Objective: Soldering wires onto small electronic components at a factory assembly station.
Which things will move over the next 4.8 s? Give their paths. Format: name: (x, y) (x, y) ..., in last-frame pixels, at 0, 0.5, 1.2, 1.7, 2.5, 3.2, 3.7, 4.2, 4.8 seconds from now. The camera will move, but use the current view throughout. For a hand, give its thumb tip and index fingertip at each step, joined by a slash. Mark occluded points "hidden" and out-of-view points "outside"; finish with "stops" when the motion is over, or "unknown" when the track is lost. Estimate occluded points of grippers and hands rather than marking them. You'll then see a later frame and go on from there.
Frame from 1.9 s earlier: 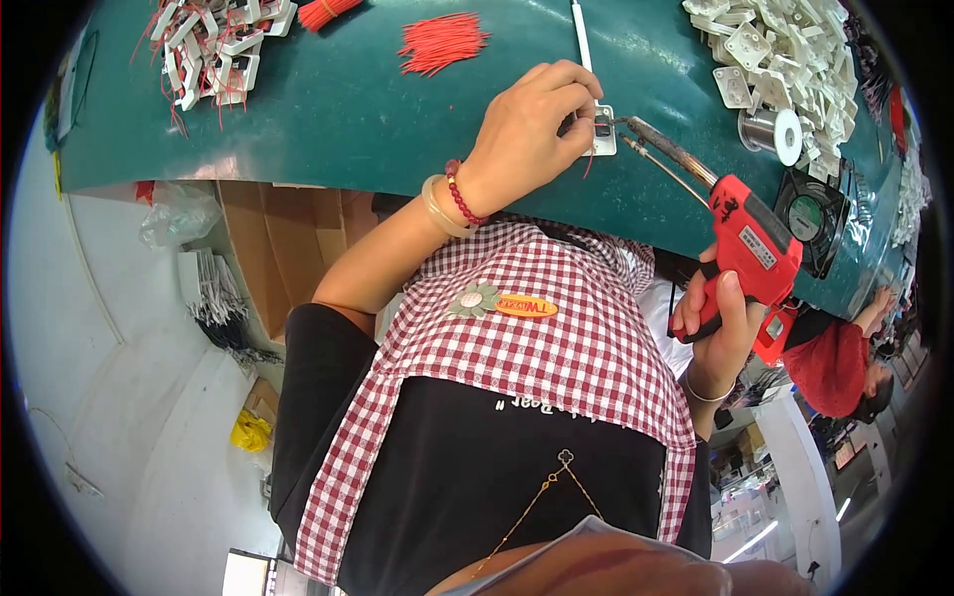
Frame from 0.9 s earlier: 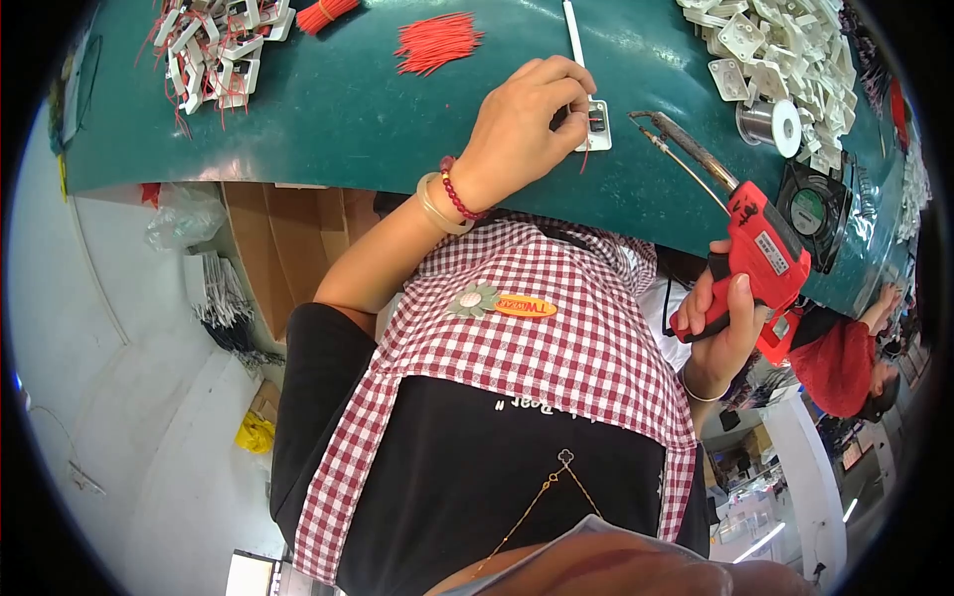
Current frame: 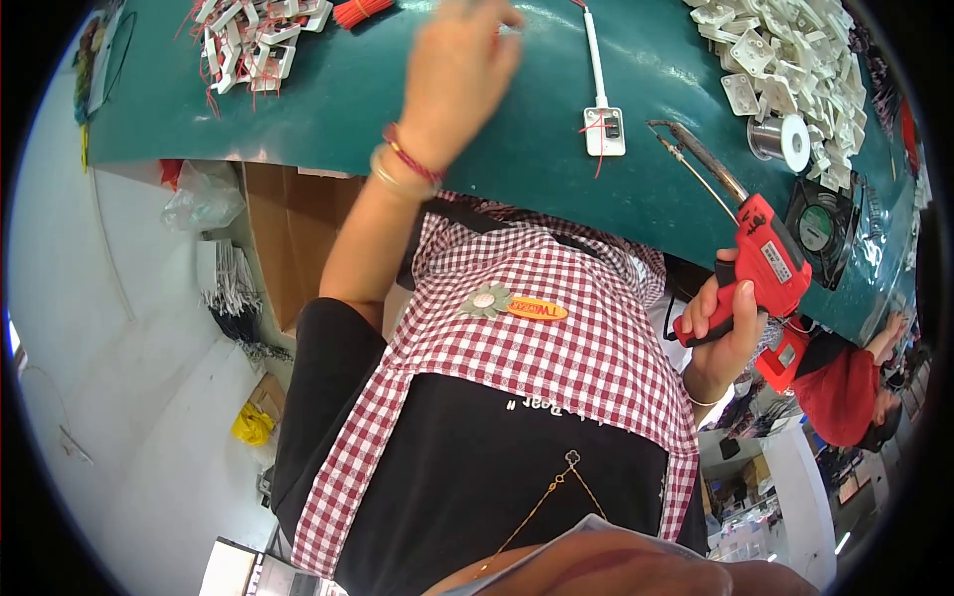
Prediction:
left hand: (506, 37)/(504, 22) (465, 4)/(456, 5) (466, 10)/(466, 9) (590, 128)/(587, 124) stops

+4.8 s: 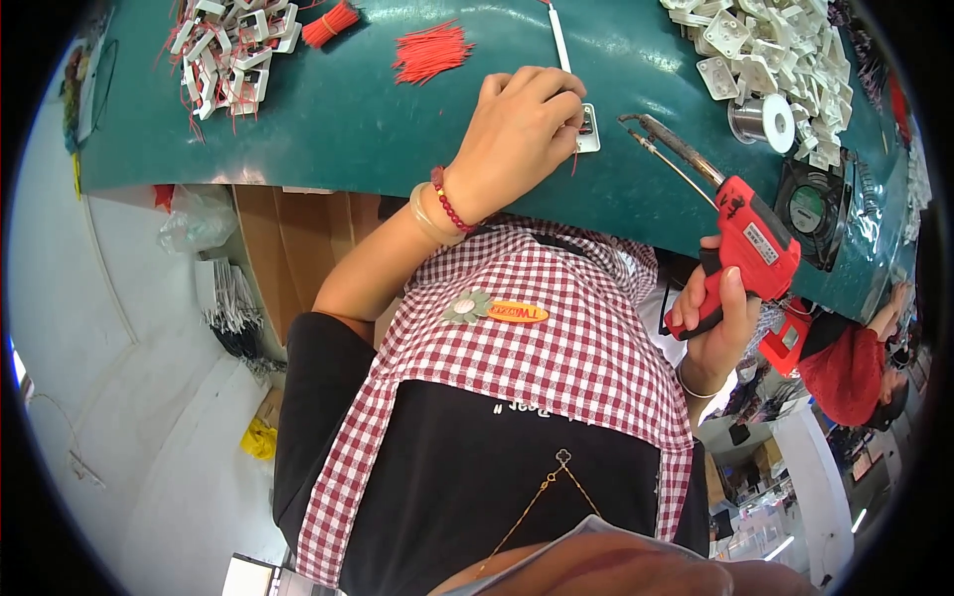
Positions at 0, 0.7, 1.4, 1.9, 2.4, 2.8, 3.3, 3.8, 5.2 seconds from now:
red soldering gun: (745, 228) (761, 235) (759, 225) (768, 246) (774, 239) (776, 243) (777, 241) (780, 231) (786, 239)
white switch housing with stem: (587, 125) (574, 113) (174, 9) hidden hidden hidden hidden hidden hidden
white switch housing with stem: hidden hidden hidden outside outside (545, 8) (564, 12) (595, 74) (562, 137)
left hand: (569, 127)/(568, 122) (558, 131)/(573, 100) outside/(152, 3) outside outside (555, 15)/outside outside outside outside
right hand: (739, 264)/(711, 236) (754, 263)/(726, 235) (750, 257)/(725, 229) (753, 276)/(733, 247) (760, 269)/(740, 239) (760, 270)/(741, 243) (762, 268)/(741, 239) (767, 261)/(744, 230) (775, 267)/(750, 234)

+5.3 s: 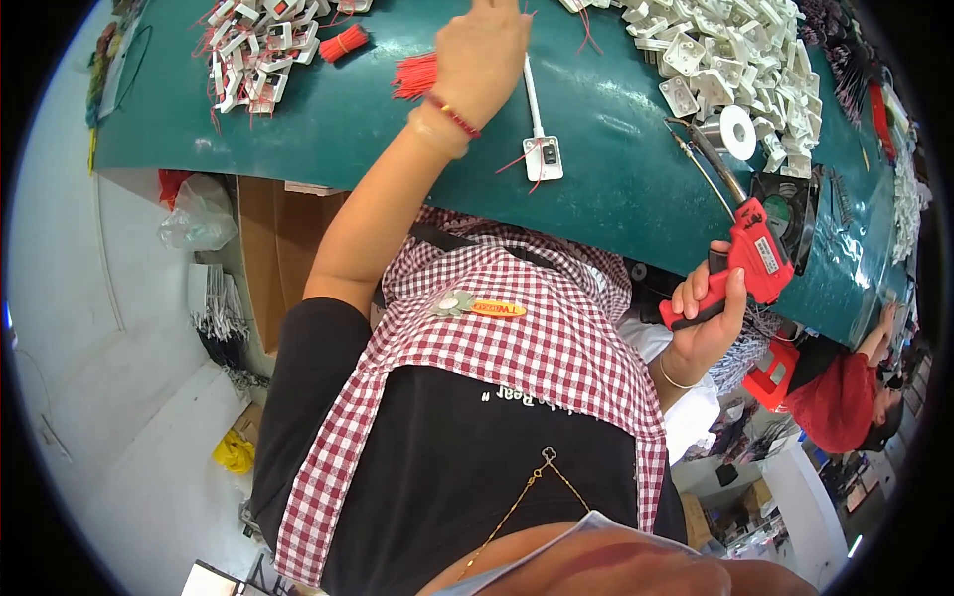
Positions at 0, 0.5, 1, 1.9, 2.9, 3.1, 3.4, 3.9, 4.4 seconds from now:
red soldering gun: (754, 241) (748, 227) (736, 236) (687, 245) (691, 245) (699, 240) (693, 243) (695, 244) (704, 242)
left hand: (519, 24)/(510, 9) (509, 178)/(516, 159) (554, 151)/(554, 151) (543, 156)/(537, 155) (547, 154)/(543, 153) stops
right hand: (745, 269)/(718, 240) (739, 257)/(710, 228) (727, 265)/(699, 239) (670, 280)/(655, 263) (676, 279)/(660, 270) (680, 274)/(664, 262) (678, 277)/(662, 271) (679, 277)/(664, 268) (686, 274)/(670, 258)

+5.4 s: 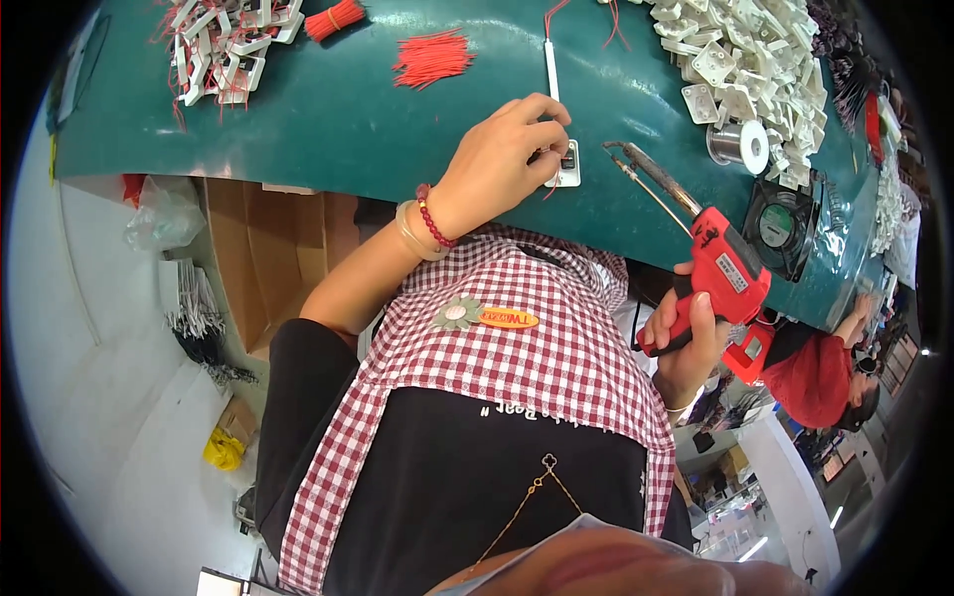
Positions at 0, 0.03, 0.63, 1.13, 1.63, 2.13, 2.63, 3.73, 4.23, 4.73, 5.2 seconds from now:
left hand: (552, 152)/(552, 149) (551, 152)/(551, 150) (428, 19)/(423, 16) (431, 17)/(423, 20) (431, 18)/(421, 18) (430, 18)/(419, 17) (512, 87)/(510, 76) (566, 158)/(563, 156) stops
right hand: (708, 288)/(686, 265) (708, 288)/(686, 265) (709, 290)/(689, 262) (710, 290)/(690, 263) (708, 285)/(688, 258) (714, 277)/(692, 252) (716, 288)/(693, 262) (694, 291)/(675, 278) (694, 294)/(675, 281) (701, 292)/(679, 280) (702, 295)/(681, 275)

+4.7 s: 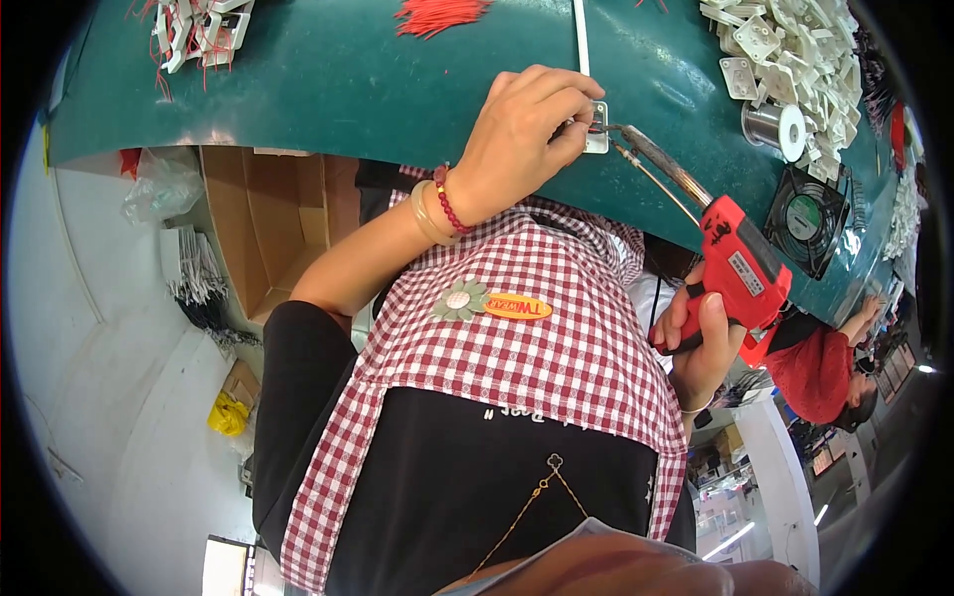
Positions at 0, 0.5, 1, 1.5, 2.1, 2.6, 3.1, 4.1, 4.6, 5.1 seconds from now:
red soldering gun: (736, 253) (737, 257) (741, 257) (737, 210) stops
white switch housing with stem: (593, 125) (593, 125) (593, 125) (593, 125) (585, 133) outside hidden hidden hidden hidden
white switch housing with stem: hidden hidden hidden hidden hidden hidden outside outside (586, 110) (584, 128)
left hand: (580, 124)/(579, 122) (574, 124)/(573, 123) (567, 124)/(567, 124) (559, 125)/(560, 123) (556, 150)/(581, 95) (428, 10)/outside unknown
right hand: (718, 289)/(695, 270) (720, 293)/(698, 265) (727, 291)/(700, 262) (725, 232)/(698, 195) (720, 227)/(694, 188) stops

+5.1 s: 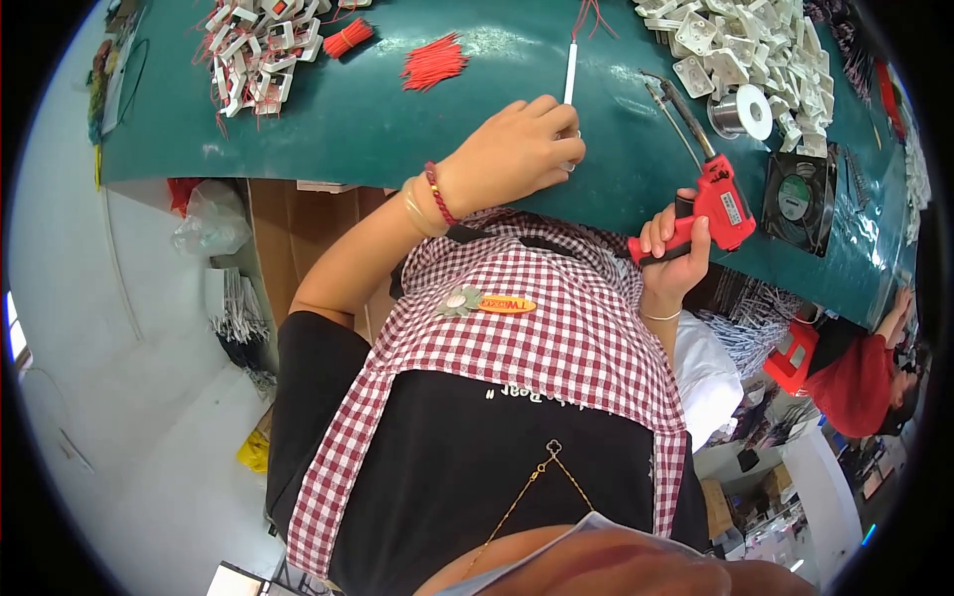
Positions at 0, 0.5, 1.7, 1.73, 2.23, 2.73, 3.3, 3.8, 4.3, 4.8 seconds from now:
red soldering gun: (720, 197) (728, 210) (718, 253) (718, 254) (721, 254) (723, 250) (729, 252) (728, 252) (731, 252) (731, 241)
left hand: (564, 168)/(568, 159) (572, 140)/(569, 137) (574, 153)/(570, 150) stops
right hand: (709, 217)/(684, 188) (719, 233)/(692, 201) (700, 285)/(682, 271) (699, 285)/(682, 272) (703, 283)/(686, 271) (706, 281)/(689, 270) (712, 283)/(695, 263) (713, 282)/(693, 262) (716, 280)/(694, 259) (719, 275)/(697, 249)

